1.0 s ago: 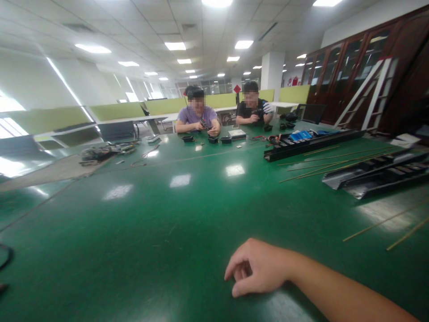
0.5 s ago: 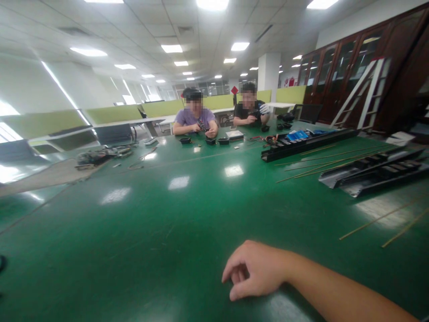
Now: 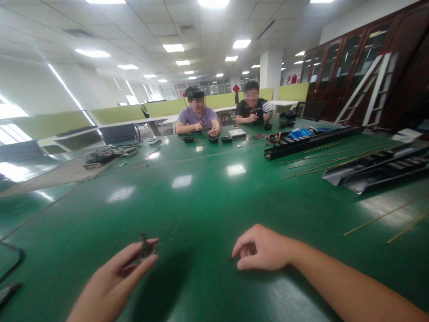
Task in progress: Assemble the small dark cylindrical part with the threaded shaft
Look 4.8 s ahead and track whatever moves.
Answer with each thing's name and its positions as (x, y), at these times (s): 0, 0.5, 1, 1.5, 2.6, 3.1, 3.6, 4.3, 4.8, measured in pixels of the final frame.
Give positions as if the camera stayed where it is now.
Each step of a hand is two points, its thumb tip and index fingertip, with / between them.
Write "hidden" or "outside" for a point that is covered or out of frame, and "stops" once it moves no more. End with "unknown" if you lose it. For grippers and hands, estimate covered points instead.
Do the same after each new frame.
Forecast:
dark cylindrical part with threaded shaft: (145, 249) (227, 236) (230, 240) (231, 241) (232, 242) (231, 240) stops
left hand: (156, 256)/(158, 244) (232, 243)/(231, 230) (231, 244)/(233, 226) (234, 249)/(235, 231) (235, 250)/(235, 234) (234, 249)/(234, 233) stops
right hand: (238, 272)/(233, 262) (245, 245)/(236, 234) (245, 249)/(237, 241) (243, 247)/(236, 242) (242, 245)/(240, 244) stops

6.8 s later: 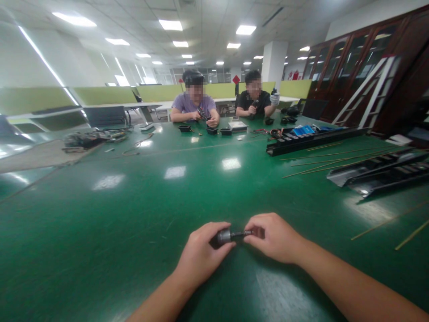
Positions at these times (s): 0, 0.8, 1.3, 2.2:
dark cylindrical part with threaded shaft: (227, 236) (226, 234) (226, 235) (221, 229)
left hand: (230, 243)/(231, 226) (229, 242)/(230, 226) (229, 241)/(230, 229) (227, 234)/(226, 224)

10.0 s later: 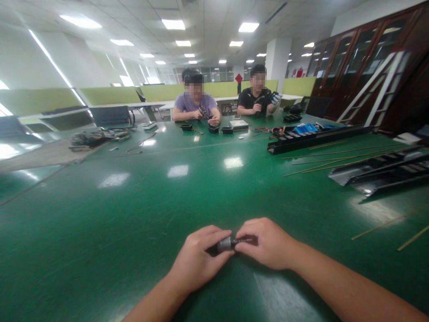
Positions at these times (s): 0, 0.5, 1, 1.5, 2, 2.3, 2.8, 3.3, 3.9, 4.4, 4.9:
dark cylindrical part with threaded shaft: (227, 243) (225, 244) (225, 242) (224, 240) (224, 241) (224, 240) (223, 240) (222, 240) (222, 239) stops
left hand: (231, 250)/(235, 238) (230, 249)/(233, 237) (228, 247)/(232, 235) (227, 246)/(231, 233) (227, 247)/(231, 234) (227, 246)/(231, 233) (226, 247)/(230, 234) (225, 246)/(229, 233) (225, 245)/(229, 233) (224, 244)/(228, 231) (223, 243)/(226, 230)
right hand: (237, 248)/(236, 247) (238, 247)/(238, 246) (239, 246)/(239, 245) (241, 244)/(241, 243) (242, 243)/(242, 244) (242, 244)/(242, 245) (243, 242)/(243, 242) stops

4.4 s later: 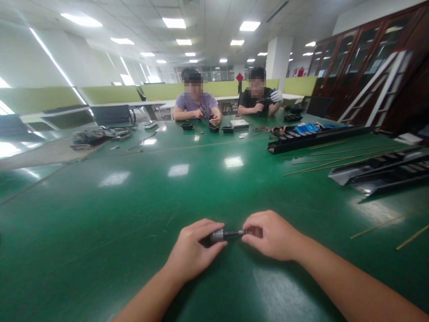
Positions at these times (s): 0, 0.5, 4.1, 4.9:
right hand: (244, 238)/(245, 237) (245, 237)/(245, 236) outside/(227, 288) (241, 274)/(230, 256)

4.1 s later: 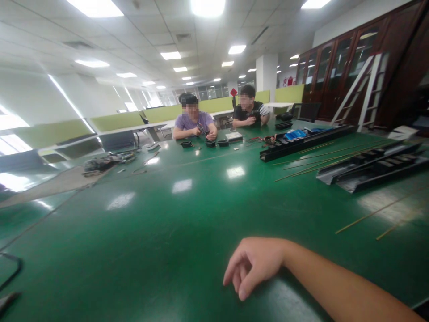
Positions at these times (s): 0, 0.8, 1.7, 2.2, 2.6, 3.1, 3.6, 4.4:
right hand: (247, 316)/(223, 291) (235, 276)/(226, 262) (240, 250)/(233, 239) (239, 254)/(234, 245) (237, 254)/(231, 246) (238, 255)/(232, 247) (235, 250)/(232, 249) (235, 248)/(234, 248)

